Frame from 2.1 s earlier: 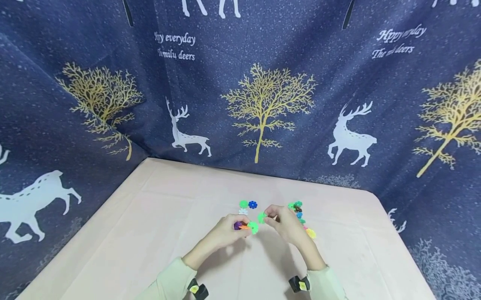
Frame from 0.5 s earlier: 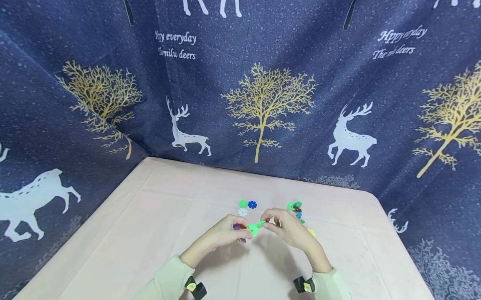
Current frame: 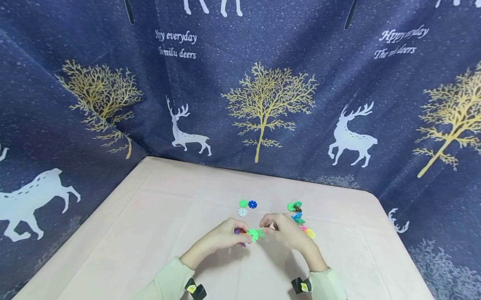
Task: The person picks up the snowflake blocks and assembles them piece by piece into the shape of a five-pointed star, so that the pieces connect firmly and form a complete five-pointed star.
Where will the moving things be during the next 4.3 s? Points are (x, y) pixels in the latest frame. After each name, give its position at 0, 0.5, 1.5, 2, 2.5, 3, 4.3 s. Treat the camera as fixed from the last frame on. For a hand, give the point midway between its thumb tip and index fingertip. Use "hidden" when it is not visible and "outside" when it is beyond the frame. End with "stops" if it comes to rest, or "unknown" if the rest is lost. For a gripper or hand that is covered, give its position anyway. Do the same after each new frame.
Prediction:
brown, yellow and white snowflake cluster: hidden (286, 232) (288, 239) (286, 234) (270, 233) (266, 225) (266, 224)
right hand: (261, 231) (283, 228) (287, 239) (284, 237) (275, 234) (270, 230) (264, 224)

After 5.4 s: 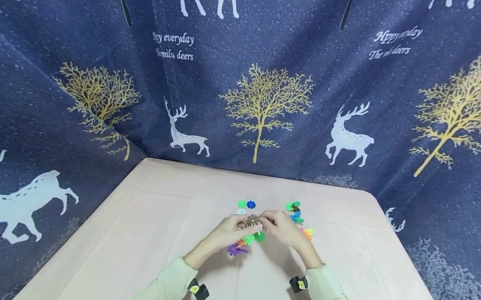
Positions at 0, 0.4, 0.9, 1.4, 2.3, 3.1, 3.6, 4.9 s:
snowflake block assembly with purple and orange end: (240, 245) (240, 245) (241, 245) (245, 244) (252, 244) (253, 245) (256, 250) (253, 254)
green snowflake block: (259, 237) (256, 236) (261, 238) (264, 235) (265, 229) (260, 224) (258, 226) (257, 230)
brown, yellow and white snowflake cluster: (253, 223) (249, 221) (246, 220) (246, 222) (249, 223) (248, 224) (246, 225) (245, 229)
left hand: (254, 230) (250, 221) (250, 223) (253, 226) (256, 226) (262, 230) (258, 231) (256, 236)
right hand: (257, 223) (257, 235) (260, 241) (264, 236) (265, 232) (260, 228) (267, 222) (303, 235)

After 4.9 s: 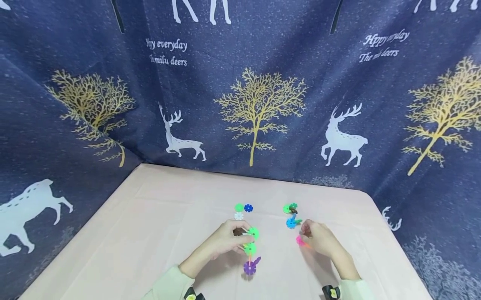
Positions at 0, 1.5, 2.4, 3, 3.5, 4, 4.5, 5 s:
snowflake block assembly with purple and orange end: (250, 257) (245, 257) (243, 261) (248, 260) (249, 259) (251, 249) (242, 247) (241, 248)
green snowflake block: (254, 233) (251, 233) (252, 237) (253, 241) (248, 240) (243, 236) (234, 237) (234, 238)
brown, yellow and white snowflake cluster: (242, 232) (239, 232) (242, 235) (242, 247) (239, 249) (237, 250) (229, 251) (227, 253)
pink, orange and yellow snowflake cluster: (301, 241) (266, 230) (262, 229) (261, 228) (254, 223) (240, 219) (230, 219) (229, 220)
left hand: (253, 239) (251, 239) (252, 245) (256, 233) (255, 227) (242, 221) (234, 222) (236, 225)
right hand: (301, 236) (269, 228) (261, 228) (259, 224) (252, 218) (253, 212) (243, 207) (250, 218)

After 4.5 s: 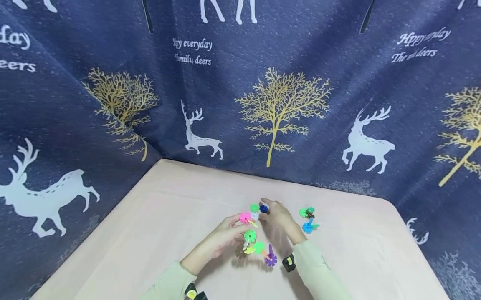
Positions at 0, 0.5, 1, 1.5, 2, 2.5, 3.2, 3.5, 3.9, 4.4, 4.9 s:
snowflake block assembly with purple and orange end: (258, 247) (256, 249) (259, 247) (265, 245) (270, 245) (277, 245) (279, 251) (278, 255) (276, 258) stops
green snowflake block: (250, 237) (250, 238) (253, 236) (258, 236) (263, 235) (270, 236) (269, 244) (267, 248) (266, 251) stops
brown, yellow and white snowflake cluster: (244, 250) (243, 252) (246, 249) (251, 247) (257, 247) (265, 248) (267, 257) (265, 262) (263, 264) stops
pink, orange and yellow snowflake cluster: (247, 219) (247, 220) (251, 221) (256, 220) (260, 219) (265, 220) (261, 228) (261, 231) (259, 233) stops
dark blue snowflake block: (264, 208) (267, 216) (274, 222) (276, 225) (277, 228) (281, 227) (277, 232) (276, 236) (275, 239) stops
left hand: (251, 222) (252, 225) (256, 226) (260, 226) (265, 224) (271, 226) (274, 234) (273, 238) (272, 241) stops
right hand: (259, 208) (266, 219) (274, 224) (275, 227) (277, 232) (280, 232) (285, 227) (303, 216) (308, 219) (313, 228) (300, 233)

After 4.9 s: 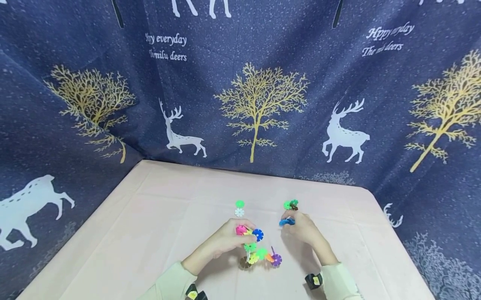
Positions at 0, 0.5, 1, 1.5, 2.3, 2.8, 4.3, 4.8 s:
snowflake block assembly with purple and orange end: (261, 253) (261, 254) (261, 254) (261, 249) (255, 255) (249, 261) (248, 260) (250, 253)
green snowflake block: (250, 247) (250, 248) (250, 246) (249, 246) (243, 251) (237, 258) (235, 259) (239, 252)
brown, yellow and white snowflake cluster: (247, 261) (246, 260) (246, 259) (249, 259) (242, 267) (239, 276) (239, 273) (242, 266)
pink, orange and yellow snowflake cluster: (243, 231) (244, 231) (243, 229) (242, 229) (238, 234) (230, 250) (225, 253) (231, 248)
dark blue snowflake block: (258, 235) (259, 237) (258, 234) (255, 231) (248, 233) (241, 245) (238, 248) (240, 242)
light blue and teal snowflake cluster: (286, 222) (272, 222) (270, 223) (263, 224) (253, 223) (243, 226) (241, 226) (245, 220)
white snowflake block: (240, 212) (240, 212) (240, 212) (240, 212) (240, 212) (240, 212) (246, 220) (259, 219)
left hand: (256, 237) (257, 236) (257, 235) (255, 235) (253, 234) (246, 239) (248, 238) (247, 235)
right hand: (283, 226) (270, 223) (270, 224) (266, 223) (255, 223) (242, 220) (246, 223) (259, 223)

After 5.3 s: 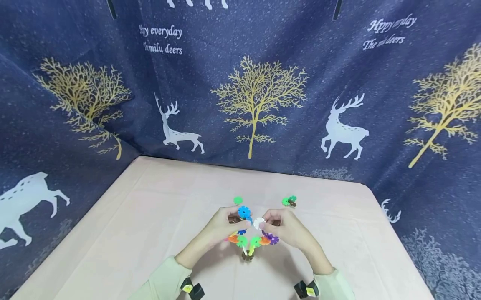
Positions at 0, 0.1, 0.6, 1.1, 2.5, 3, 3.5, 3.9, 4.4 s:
green snowflake block: (242, 242) (242, 242) (244, 240) (247, 238) (248, 252) (247, 254) (248, 254) stops
brown, yellow and white snowflake cluster: (247, 254) (248, 254) (249, 251) (253, 248) (259, 261) stops
pink, orange and yellow snowflake cluster: (232, 239) (233, 239) (234, 237) (238, 236) (233, 252) (232, 254) (233, 253) stops
dark blue snowflake block: (241, 232) (242, 232) (243, 230) (245, 230) (243, 244) (241, 247) (242, 245) (244, 246) (242, 242)
light blue and teal snowflake cluster: (245, 214) (245, 213) (244, 212) (246, 211) (241, 226) (239, 229) (240, 228) (242, 228) (238, 224)
white snowflake block: (259, 223) (259, 223) (258, 223) (259, 220) (255, 236) (253, 237) (254, 237) (255, 235) (251, 230)
green and brown snowflake cluster: (289, 201) (289, 201) (289, 201) (289, 201) (289, 201) (285, 201) (291, 209) (274, 203) (261, 217)
left hand: (249, 222) (249, 221) (250, 218) (251, 218) (252, 233) (248, 236) (250, 236) (252, 235) (249, 230)
right hand: (260, 229) (261, 229) (259, 229) (258, 227) (275, 198) (283, 202) (289, 212) (276, 206) (263, 219)

